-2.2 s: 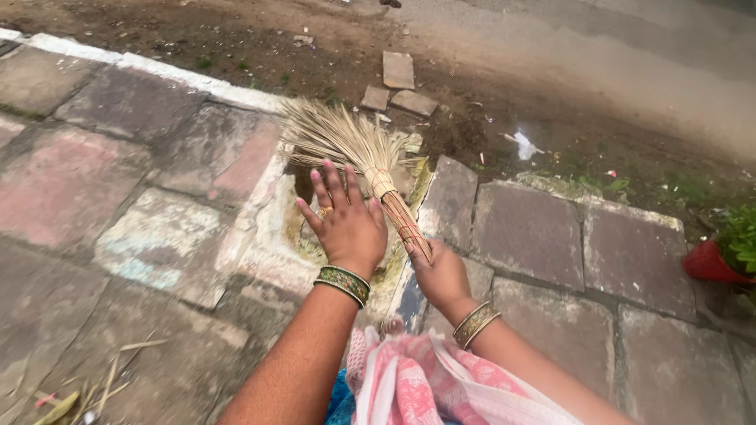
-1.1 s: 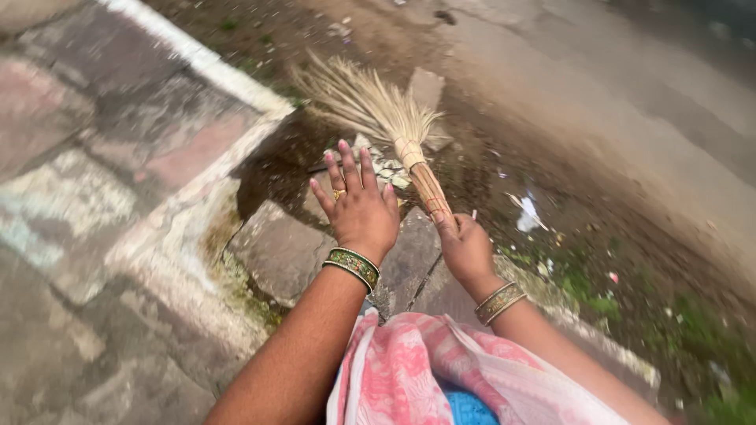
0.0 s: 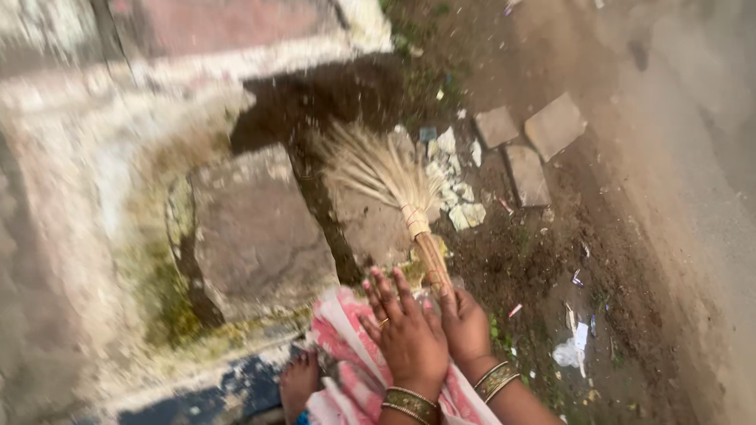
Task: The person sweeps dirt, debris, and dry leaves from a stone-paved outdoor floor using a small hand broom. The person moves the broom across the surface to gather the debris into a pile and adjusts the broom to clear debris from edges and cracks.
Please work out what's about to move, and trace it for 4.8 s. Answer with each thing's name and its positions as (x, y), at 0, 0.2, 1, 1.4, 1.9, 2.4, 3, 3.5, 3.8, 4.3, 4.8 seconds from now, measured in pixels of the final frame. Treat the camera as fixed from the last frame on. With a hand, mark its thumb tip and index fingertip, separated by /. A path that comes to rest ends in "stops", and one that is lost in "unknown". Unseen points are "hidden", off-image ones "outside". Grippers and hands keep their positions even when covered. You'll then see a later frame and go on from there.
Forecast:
straw hand broom: (413, 216) (424, 205) (413, 188) (429, 191) (434, 185) (451, 162) (470, 186) (489, 202) (414, 223) (429, 219) (471, 194)
left hand: (427, 301)/(391, 268) (443, 286)/(408, 256) (408, 212)/(388, 190) (407, 209)/(389, 187) (403, 208)/(387, 186) (403, 210)/(388, 187) (412, 223)/(396, 201) (427, 243)/(410, 218) (426, 246)/(409, 220) (439, 250)/(420, 219) (440, 253)/(424, 222)
right hand: (445, 291)/(446, 292) (457, 280)/(459, 283) (412, 236)/(415, 246) (396, 218)/(394, 229) (411, 201)/(405, 211) (434, 175)/(426, 181) (436, 213)/(441, 213) (462, 227)/(471, 230) (442, 264)/(443, 263) (438, 265)/(444, 260) (450, 228)/(454, 229)

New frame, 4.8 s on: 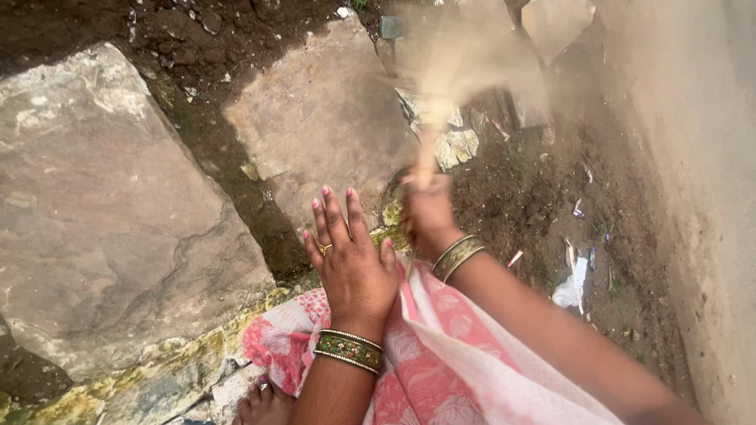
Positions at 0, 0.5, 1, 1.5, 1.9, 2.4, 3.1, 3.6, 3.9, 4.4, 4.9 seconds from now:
straw hand broom: (435, 109) (437, 105) (452, 130) (452, 163) (362, 198) (333, 126) (342, 181) (358, 138) (420, 150) (394, 184) (585, 131)
left hand: (389, 243)/(345, 191) (382, 238)/(344, 191) (379, 239)/(341, 193) (380, 241)/(344, 197) (381, 245)/(346, 200) (367, 249)/(333, 204) (379, 245)/(343, 204) (381, 244)/(344, 208) (392, 250)/(351, 209) (395, 253)/(357, 208) (444, 312)/(372, 236)
right hand: (405, 181)/(413, 182) (389, 174)/(406, 169) (399, 188)/(410, 189) (425, 215)/(430, 216) (406, 255)/(408, 255) (345, 202)/(341, 194) (383, 238)/(381, 241) (360, 213)/(361, 217) (396, 200)/(400, 209) (394, 233)/(395, 234) (542, 251)/(535, 248)

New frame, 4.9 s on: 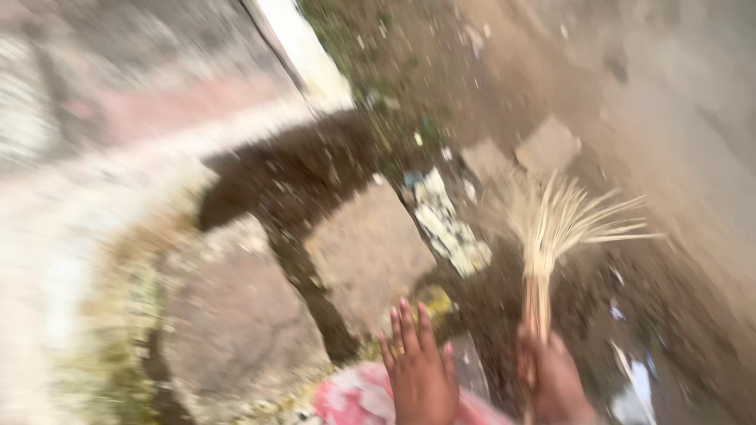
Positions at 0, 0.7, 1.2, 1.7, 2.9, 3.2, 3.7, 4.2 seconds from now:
straw hand broom: (539, 260) (596, 382) outside hidden hidden hidden hidden outside
left hand: (450, 345)/(415, 303) outside unknown
right hand: (525, 332)/(524, 331) outside outside unknown

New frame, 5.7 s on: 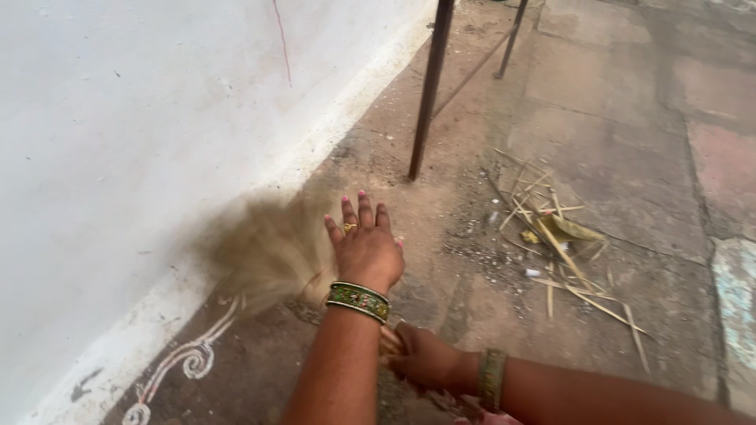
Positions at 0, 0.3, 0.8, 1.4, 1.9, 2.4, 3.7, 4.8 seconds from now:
straw hand broom: (314, 287) (336, 210) (340, 231) (500, 235) (517, 259) (576, 264) (615, 271) (574, 255)
pile of dry leaves and straw debris: (555, 234) (555, 234) (555, 234) (555, 234) (555, 234) (572, 271) (574, 283) (617, 199)
left hand: (395, 243)/(378, 205) (371, 241)/(358, 203) (376, 255)/(367, 219) (437, 283)/(436, 243) (492, 254)/(488, 212) (519, 292)/(533, 249) (542, 342)/(546, 298) (540, 341)/(535, 297)
right hand: (384, 359)/(393, 350) (361, 225)/(351, 221) (370, 274)/(378, 262) (525, 284)/(533, 291) (534, 306)/(539, 312) (597, 313)/(598, 328) (655, 332)/(661, 342) (605, 292)/(606, 298)

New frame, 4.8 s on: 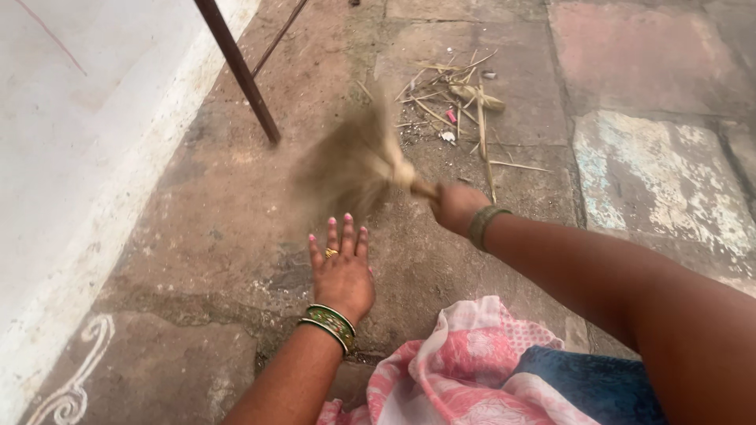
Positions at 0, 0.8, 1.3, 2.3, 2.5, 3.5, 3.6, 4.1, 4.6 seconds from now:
straw hand broom: (400, 172) (408, 171) (504, 185) (477, 141) (460, 129) (486, 153) (478, 132) (487, 137) (328, 262)
pile of dry leaves and straw debris: (455, 100) (483, 80) stops
left hand: (366, 267)/(360, 226) (357, 273)/(351, 231) (400, 274)/(396, 228) (420, 265)/(415, 219) (422, 261)/(417, 217) (412, 277)/(405, 229) (413, 277)/(406, 230) (410, 275)/(402, 228) (402, 268)/(392, 224)
right hand: (431, 202)/(437, 206) (454, 212)/(460, 213) (569, 217)/(584, 219) (515, 176)/(527, 179) (487, 182)/(500, 189) (536, 183)/(551, 181) (515, 172)/(534, 174) (521, 175)/(538, 184) (408, 254)/(423, 252)

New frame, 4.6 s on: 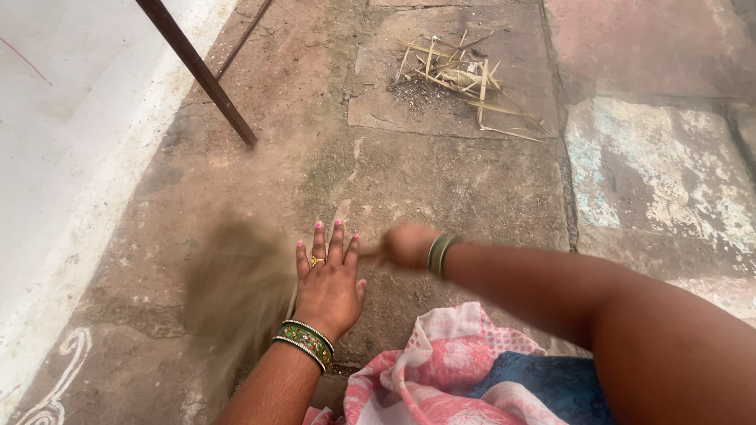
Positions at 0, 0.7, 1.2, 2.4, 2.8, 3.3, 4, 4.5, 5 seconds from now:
straw hand broom: (289, 274) (474, 174) (491, 218) (628, 224) (569, 127) (529, 174) (543, 124) (453, 174) (462, 204)
pile of dry leaves and straw debris: (455, 76) (455, 76) (455, 76) (455, 76) (455, 76) (455, 76) (455, 76) (455, 76) (464, 46)
left hand: (362, 282)/(353, 235) (374, 287)/(367, 238) (397, 267)/(400, 218) (461, 262)/(465, 213) (464, 259)/(469, 212) (445, 240)/(448, 193) (440, 251)/(441, 200) (415, 242)/(410, 188) (402, 244)/(394, 193)
right hand: (373, 266)/(391, 263) (526, 197)/(548, 206) (557, 245)/(570, 253) (729, 253)/outside (594, 198)/(608, 212) (480, 188)/(489, 196) (507, 178)/(509, 178) (417, 209)/(432, 208) (406, 238)/(408, 245)

